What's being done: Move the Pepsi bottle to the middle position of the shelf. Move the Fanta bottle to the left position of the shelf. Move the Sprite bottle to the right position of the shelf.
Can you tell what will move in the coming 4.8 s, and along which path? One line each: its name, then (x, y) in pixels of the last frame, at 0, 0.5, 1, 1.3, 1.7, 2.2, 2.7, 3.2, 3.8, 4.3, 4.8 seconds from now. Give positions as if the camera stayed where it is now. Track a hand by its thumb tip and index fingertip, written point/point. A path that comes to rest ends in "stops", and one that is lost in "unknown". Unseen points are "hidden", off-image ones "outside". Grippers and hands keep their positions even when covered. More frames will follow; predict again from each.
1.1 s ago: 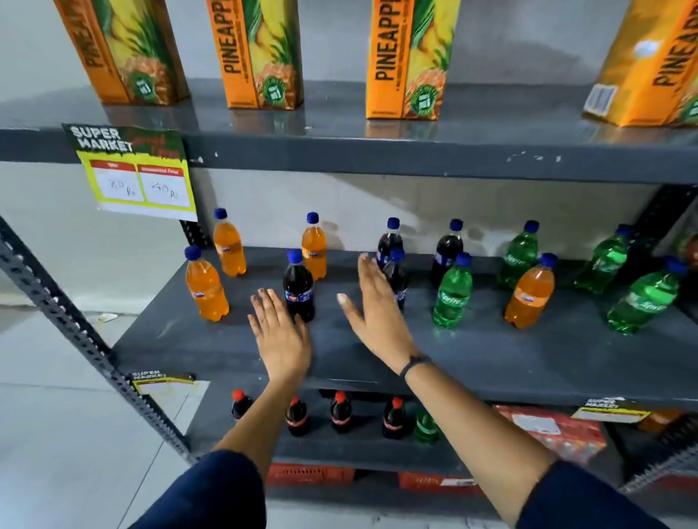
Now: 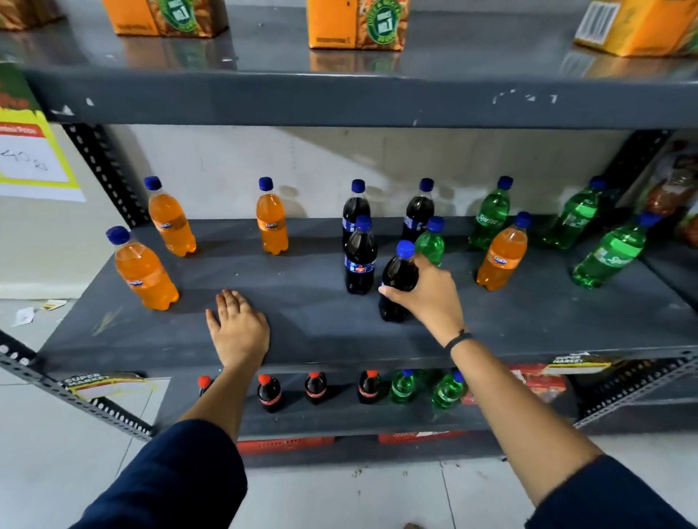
Pepsi bottle with blue cap: (398, 284) (397, 283) (397, 283) (397, 283) (397, 283) (397, 283) (397, 283) (397, 283) (397, 283) (405, 273) (437, 254)
orange Fanta bottle: (503, 254) (503, 254) (481, 290) (313, 278) (265, 259) (259, 263) stops
green Sprite bottle: (430, 244) (430, 244) (430, 244) (430, 244) (430, 244) (430, 244) (424, 262) (493, 254) (517, 252) stops
left hand: (252, 311)/(231, 293) (249, 310)/(231, 294) (253, 311)/(232, 293) (254, 312)/(232, 293) (247, 309)/(230, 291) (273, 321)/(262, 299) (337, 294)/(318, 279) (338, 294)/(320, 276) (339, 294)/(321, 275) (337, 293)/(320, 275) (362, 295)/(320, 267)
right hand: (382, 285)/(404, 265) (489, 259)/(540, 245) (449, 320)/(469, 300) (292, 308)/(311, 280) (249, 283)/(266, 268) (322, 315)/(333, 299) (415, 295)/(439, 258) (475, 275)/(495, 258) (462, 300)/(488, 274) (393, 295)/(409, 276) (413, 278)/(453, 263)

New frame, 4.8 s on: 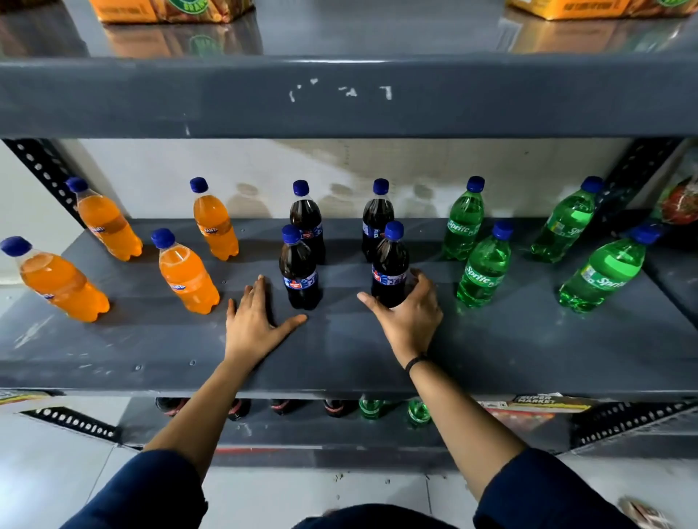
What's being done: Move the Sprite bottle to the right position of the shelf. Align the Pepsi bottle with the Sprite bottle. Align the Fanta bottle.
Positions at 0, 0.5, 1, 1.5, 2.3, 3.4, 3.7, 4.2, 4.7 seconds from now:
green Sprite bottle: (605, 270) (605, 270) (605, 270) (605, 270) (589, 276) (625, 274) hidden hidden hidden
left hand: (304, 311)/(264, 277) (313, 298)/(284, 291) (312, 298)/(284, 294) (331, 333)/(314, 326) (492, 298)/(459, 281) (413, 320)/(404, 311) (193, 330)/(178, 332) (110, 304)/(59, 303) (102, 302)/(61, 303)
right hand: (360, 295)/(411, 278) (373, 295)/(406, 278) (375, 298)/(404, 282) (443, 308)/(467, 306) (578, 298)/(596, 286) (527, 318)/(544, 313) (270, 345)/(294, 328) (158, 304)/(210, 278) (170, 301)/(215, 278)

